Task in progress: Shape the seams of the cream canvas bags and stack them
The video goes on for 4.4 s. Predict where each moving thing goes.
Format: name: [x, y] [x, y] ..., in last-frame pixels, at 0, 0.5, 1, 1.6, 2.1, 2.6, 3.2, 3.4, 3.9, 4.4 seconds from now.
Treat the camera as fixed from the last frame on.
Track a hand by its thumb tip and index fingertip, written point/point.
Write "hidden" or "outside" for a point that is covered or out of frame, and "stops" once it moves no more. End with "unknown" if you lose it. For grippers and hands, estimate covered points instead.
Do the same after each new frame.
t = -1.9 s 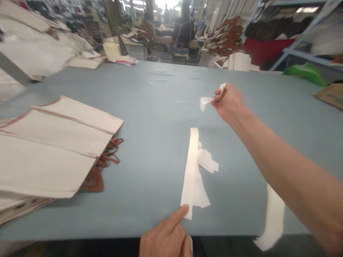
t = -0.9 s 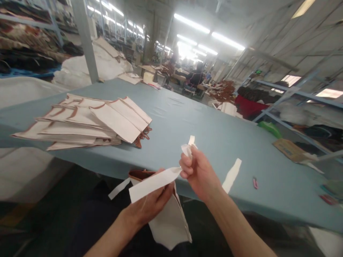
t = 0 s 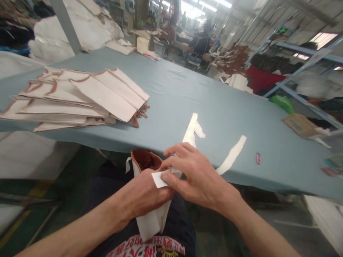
cream canvas bag with brown trim: [152, 211] [150, 210] [143, 213] [141, 203] [140, 202] [138, 202] [137, 203] [138, 206] [137, 209] [141, 209]
white fabric strip: [162, 178] [150, 189] [150, 203] [146, 191] [144, 185] [141, 183] [140, 190] [143, 196] [147, 209] [150, 200]
left hand: [164, 183]/[168, 190] [165, 185]/[170, 193] [141, 176]/[139, 195] [140, 178]/[141, 200] [139, 177]/[145, 189] unknown
right hand: [164, 172]/[161, 172] [150, 184]/[144, 189] [152, 189]/[154, 203] [147, 185]/[150, 193] [147, 179]/[149, 186] [147, 177]/[146, 182] [141, 186]/[146, 192] [140, 188]/[146, 195] [140, 189]/[146, 197] [142, 207]/[149, 205]

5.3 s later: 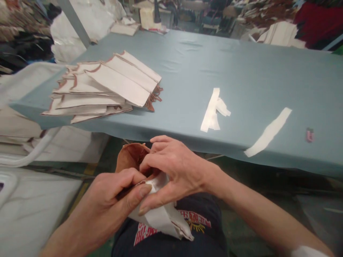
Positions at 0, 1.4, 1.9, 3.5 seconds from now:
cream canvas bag with brown trim: [154, 200] [156, 189] [160, 193] [160, 199]
white fabric strip: [155, 187] [155, 203] [159, 203] [153, 220]
left hand: [147, 182]/[137, 205] [140, 187]/[155, 177] [142, 187]/[157, 180] [149, 189]/[140, 204]
right hand: [131, 219]/[147, 183] [156, 183]/[159, 185] [155, 179]/[162, 182] [153, 189]/[160, 193]

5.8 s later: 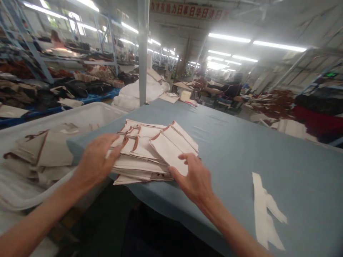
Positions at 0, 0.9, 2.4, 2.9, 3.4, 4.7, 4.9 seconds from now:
cream canvas bag with brown trim: [173, 150] hidden hidden hidden outside hidden hidden
left hand: [117, 146]/[118, 140] [174, 155]/[172, 152] outside outside outside outside outside

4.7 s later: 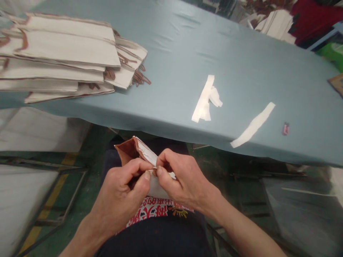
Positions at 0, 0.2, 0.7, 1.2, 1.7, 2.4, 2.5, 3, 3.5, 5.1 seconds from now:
cream canvas bag with brown trim: [152, 175] [150, 176] [147, 181] [140, 178] [138, 187] [135, 190] [135, 188] [157, 193] [157, 198] hidden
left hand: [147, 172]/[154, 181] [145, 172]/[152, 181] [145, 179]/[153, 189] [141, 182]/[143, 194] [130, 196]/[130, 213] [126, 181]/[126, 198] [128, 177]/[129, 191] [142, 183]/[146, 202] [137, 183]/[135, 207] unknown
right hand: [161, 169]/[162, 173] [157, 169]/[155, 173] [156, 172]/[158, 182] [146, 182]/[148, 189] [134, 199]/[134, 203] [142, 204]/[140, 199] [145, 206]/[142, 199] [154, 188]/[152, 187] [146, 178]/[152, 184] [192, 128]/[196, 127]

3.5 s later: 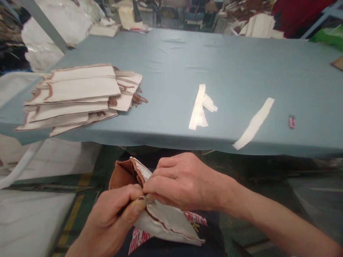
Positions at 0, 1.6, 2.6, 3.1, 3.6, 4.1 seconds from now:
cream canvas bag with brown trim: [158, 208] hidden [193, 138] [196, 136] [196, 136] [202, 130]
white fabric strip: hidden [201, 102] [202, 98] [206, 95] [206, 90] [202, 71]
right hand: [145, 190]/[153, 195] [190, 137]/[194, 136] [197, 115]/[198, 123] [204, 107]/[206, 118] [212, 76]/[213, 86] [214, 43]/[214, 46]

